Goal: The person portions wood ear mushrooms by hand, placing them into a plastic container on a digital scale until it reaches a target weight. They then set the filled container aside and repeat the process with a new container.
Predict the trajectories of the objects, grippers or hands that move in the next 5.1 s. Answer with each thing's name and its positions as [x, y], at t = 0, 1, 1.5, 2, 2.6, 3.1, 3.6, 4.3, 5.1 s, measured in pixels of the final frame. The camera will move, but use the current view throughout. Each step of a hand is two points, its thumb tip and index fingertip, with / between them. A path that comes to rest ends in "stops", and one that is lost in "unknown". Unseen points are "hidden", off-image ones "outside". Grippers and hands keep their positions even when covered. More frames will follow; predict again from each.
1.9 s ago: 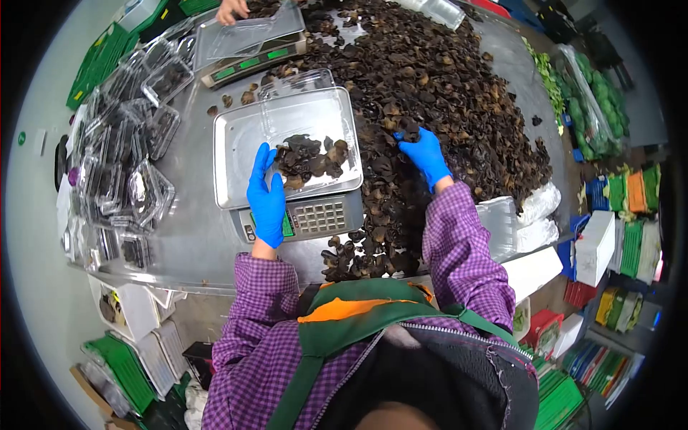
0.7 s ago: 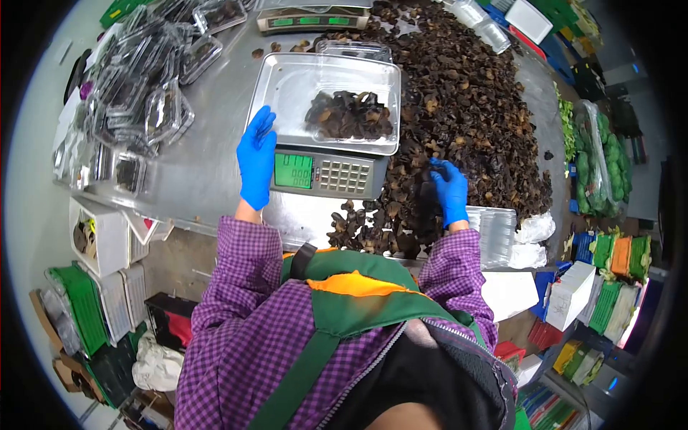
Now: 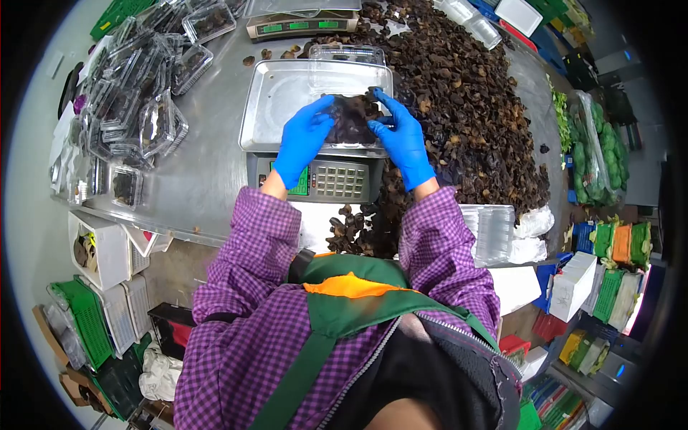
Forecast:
clear plastic clamshell container: [347, 102] [347, 100] [350, 103] [350, 103] [351, 117] [343, 113] [341, 115] [343, 115] hidden
clear plastic clamshell container: hidden hidden hidden hidden hidden hidden [477, 233] [501, 205] [345, 85]
left hand: [330, 124]/[329, 100] [290, 59]/[299, 53] [304, 78]/[309, 74] [296, 84]/[298, 78] [311, 116]/[298, 88] [302, 136]/[298, 110] [263, 134]/[263, 117] [327, 99]/[307, 83] [126, 86]/[122, 82]
right hand: [373, 123]/[379, 93] [416, 164]/[416, 153] [397, 135]/[400, 124] [385, 90]/[384, 84] [405, 129]/[396, 131] [399, 146]/[402, 135] [450, 233]/[463, 215] [484, 212]/[490, 211] [358, 135]/[351, 115]

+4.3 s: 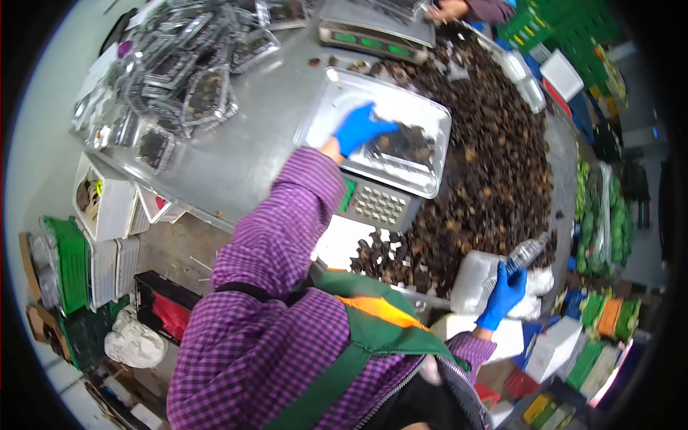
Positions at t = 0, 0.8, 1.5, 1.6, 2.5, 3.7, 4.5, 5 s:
clear plastic clamshell container: [518, 261] [409, 116] [410, 133] stops
handful of wood ear mushrooms: hidden hidden hidden [523, 232] [443, 149] [415, 154] hidden hidden
left hand: [391, 126]/[372, 104] [193, 45]/[189, 39] [378, 125]/[374, 105] [377, 131]/[372, 110] [387, 145]/[383, 119] [387, 168]/[382, 134] [387, 154]/[390, 142] [381, 144]/[381, 137]
right hand: [503, 265]/[508, 265] [416, 170]/[415, 151] [511, 218]/[537, 226] [518, 220]/[541, 235] [436, 156]/[448, 141] [457, 176]/[466, 162] [410, 158]/[411, 129] [419, 155]/[424, 130]

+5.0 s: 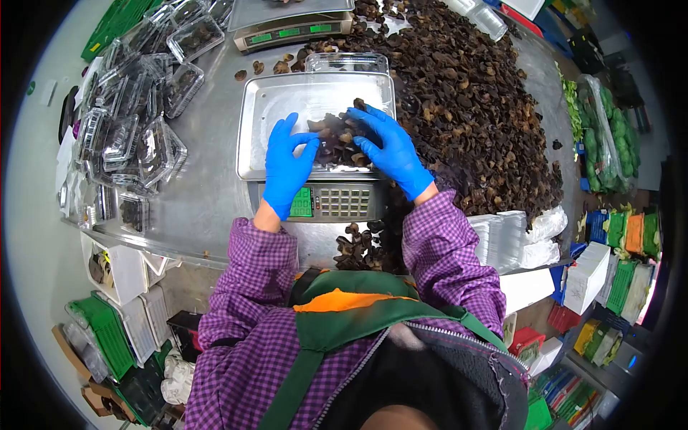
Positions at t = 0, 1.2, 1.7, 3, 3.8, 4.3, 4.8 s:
clear plastic clamshell container: [346, 116] [346, 116] [346, 116] [346, 116] [346, 116] [346, 116] [346, 134]
left hand: [314, 144]/[313, 136] outside outside [314, 144]/[314, 130] [258, 133]/[265, 120] [302, 97]/[293, 83] [289, 87]/[304, 75]
right hand: [357, 142]/[353, 113] [310, 292]/[297, 293] [354, 318]/[340, 317] [369, 151]/[372, 132] [408, 206]/[411, 196] [411, 180]/[412, 171] [404, 158]/[396, 159]

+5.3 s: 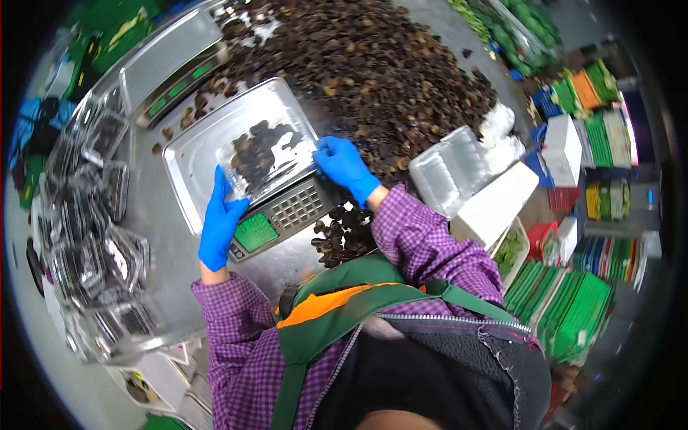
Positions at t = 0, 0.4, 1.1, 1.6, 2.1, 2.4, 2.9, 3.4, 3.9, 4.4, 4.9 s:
clear plastic clamshell container: [269, 156] [271, 153] [264, 155] [240, 171] hidden hidden hidden hidden hidden hidden hidden
clear plastic clamshell container: hidden hidden [447, 179] [332, 107] [248, 138] [234, 157] [249, 147] stops
handful of wood ear mushrooms: hidden hidden hidden hidden hidden hidden hidden [380, 70] [325, 98] [251, 165] [252, 165]
left hand: [243, 201]/[222, 167] [238, 195]/[224, 171] [215, 168]/[205, 153] [215, 167]/[212, 161] [64, 256]/[60, 250] [158, 193]/[149, 180] [214, 179]/[191, 164] [222, 181]/[202, 159] [238, 180]/[216, 155] [224, 185]/[209, 162] [192, 227]/[183, 210]
right hand: [314, 154]/[313, 150] [363, 168]/[363, 153] [447, 185]/[455, 180] [347, 170]/[343, 162] [272, 177]/[249, 170] [263, 196]/[242, 170] [401, 54]/[428, 39] [372, 75]/[375, 67] [314, 97]/[323, 84] [264, 160]/[256, 125] [352, 121]/[344, 109]

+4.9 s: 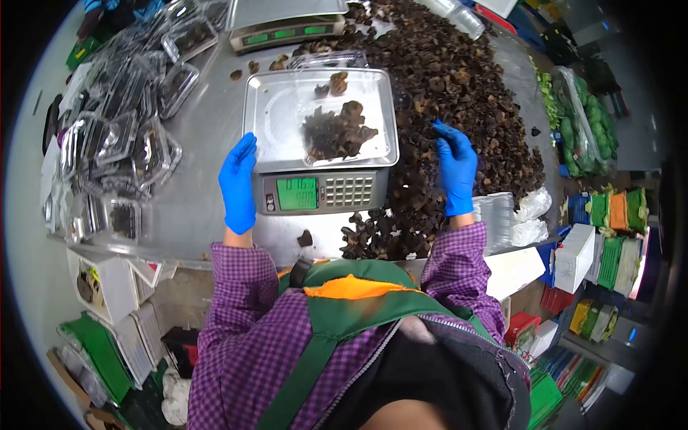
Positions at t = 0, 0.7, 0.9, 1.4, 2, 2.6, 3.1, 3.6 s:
clear plastic clamshell container: [335, 116] [335, 116] [335, 116] [335, 116] [339, 110] [334, 129] [346, 131] [346, 130]
small bunch of wood ear mushrooms: hidden [394, 130] [363, 114] hidden hidden hidden hidden hidden
left hand: [252, 156]/[249, 137] [288, 141]/[288, 124] [284, 144]/[285, 128] [277, 134]/[277, 119] [286, 78]/[291, 71] [303, 147]/[287, 113] [311, 158]/[300, 116] [296, 141]/[290, 117]
right hand: [439, 140]/[438, 128] [400, 133]/[396, 115] [367, 122]/[368, 97] [408, 132]/[407, 117] [404, 143]/[398, 136] [387, 141]/[382, 141] [384, 142]/[379, 144] [456, 238]/[466, 225]

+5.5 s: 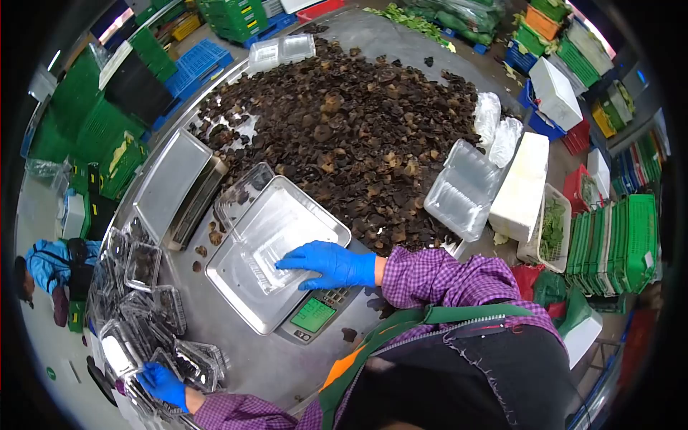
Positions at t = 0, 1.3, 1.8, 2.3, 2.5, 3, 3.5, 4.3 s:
handful of wood ear mushrooms: hidden [344, 182] [288, 258] [288, 258] [288, 258] hidden hidden hidden
handful of wood ear mushrooms: hidden hidden hidden [351, 183] [337, 186] [269, 270] hidden hidden
small bunch of wood ear mushrooms: hidden hidden hidden hidden hidden hidden [360, 214] [278, 243]
left hand: [141, 374]/[138, 363] [279, 289]/[251, 271] [282, 293]/[253, 281] [286, 287]/[255, 278] [290, 288]/[257, 281] [295, 291]/[266, 281] [279, 302]/[259, 293] [270, 310]/[254, 302]
right hand: [304, 282]/[281, 263] [333, 200]/[331, 181] [298, 235]/[283, 205] [348, 192]/[346, 183] [336, 198]/[333, 187] [285, 262]/[257, 248] [357, 224]/[355, 214] [289, 239]/[278, 228]

